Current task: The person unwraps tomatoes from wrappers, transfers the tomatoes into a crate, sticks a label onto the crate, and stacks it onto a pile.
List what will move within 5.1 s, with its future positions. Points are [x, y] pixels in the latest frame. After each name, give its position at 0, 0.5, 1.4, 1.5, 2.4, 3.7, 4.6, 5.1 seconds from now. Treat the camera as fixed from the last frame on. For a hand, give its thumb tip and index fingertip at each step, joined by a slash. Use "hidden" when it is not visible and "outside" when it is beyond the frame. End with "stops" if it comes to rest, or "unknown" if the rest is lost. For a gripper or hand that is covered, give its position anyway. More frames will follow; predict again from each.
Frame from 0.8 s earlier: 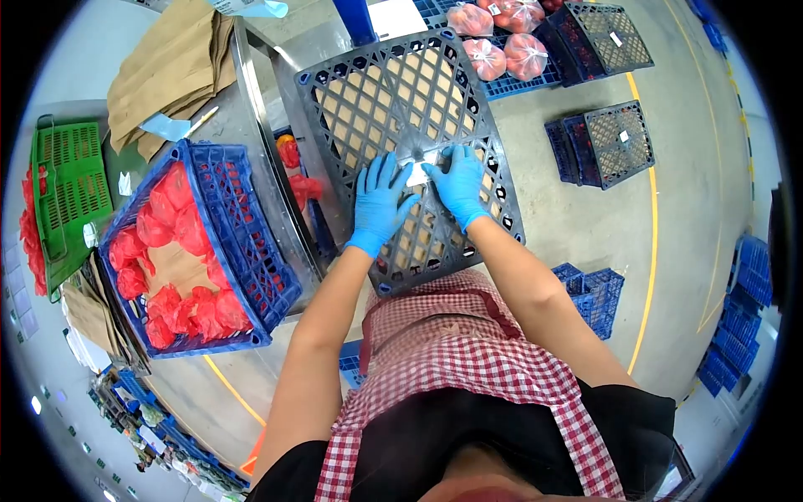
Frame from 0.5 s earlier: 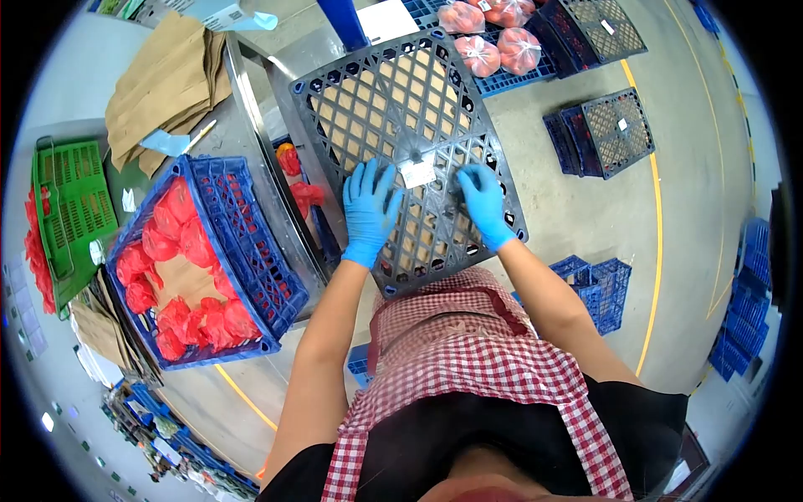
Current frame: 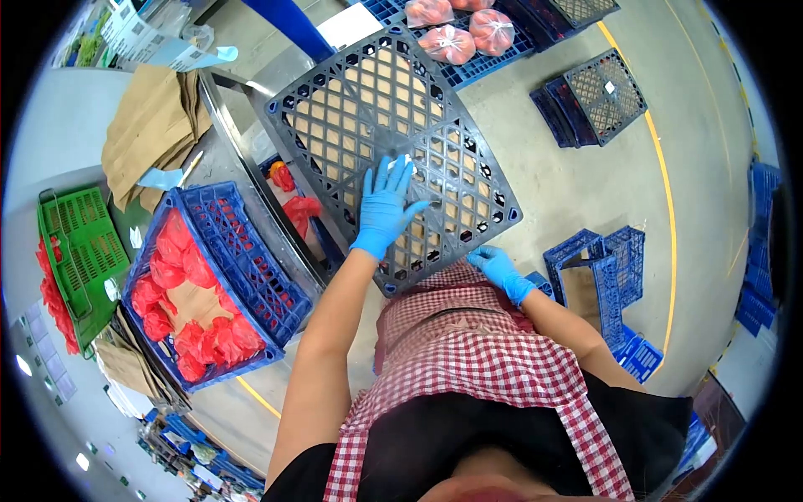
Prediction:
left hand: [421, 199]/[406, 163] [431, 202]/[416, 168] [416, 171]/[408, 156] [416, 172]/[409, 155] [411, 182]/[400, 162] [395, 185]/[384, 173] [355, 49]/[337, 62] [352, 43]/[330, 63]
right hand: [468, 256]/[467, 259] [484, 265]/[481, 269] [490, 266]/[489, 268] [489, 266]/[489, 268] [490, 270]/[489, 272] [489, 271]/[488, 273] [495, 229]/[473, 228] [501, 226]/[473, 215]

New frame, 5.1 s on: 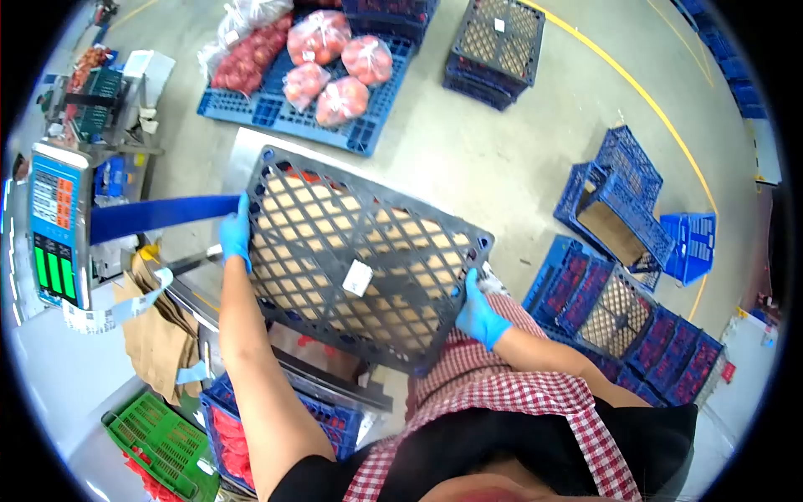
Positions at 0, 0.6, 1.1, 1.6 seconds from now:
crate with black lattice lid: [356, 256] [453, 199] [564, 64] [532, 6]
left hand: [245, 197]/[245, 219] [272, 213]/[295, 232] [447, 79]/[466, 100] [481, 33]/[494, 45]
right hand: [470, 267]/[441, 272] [567, 152]/[555, 166] [617, 39]/[613, 50] outside

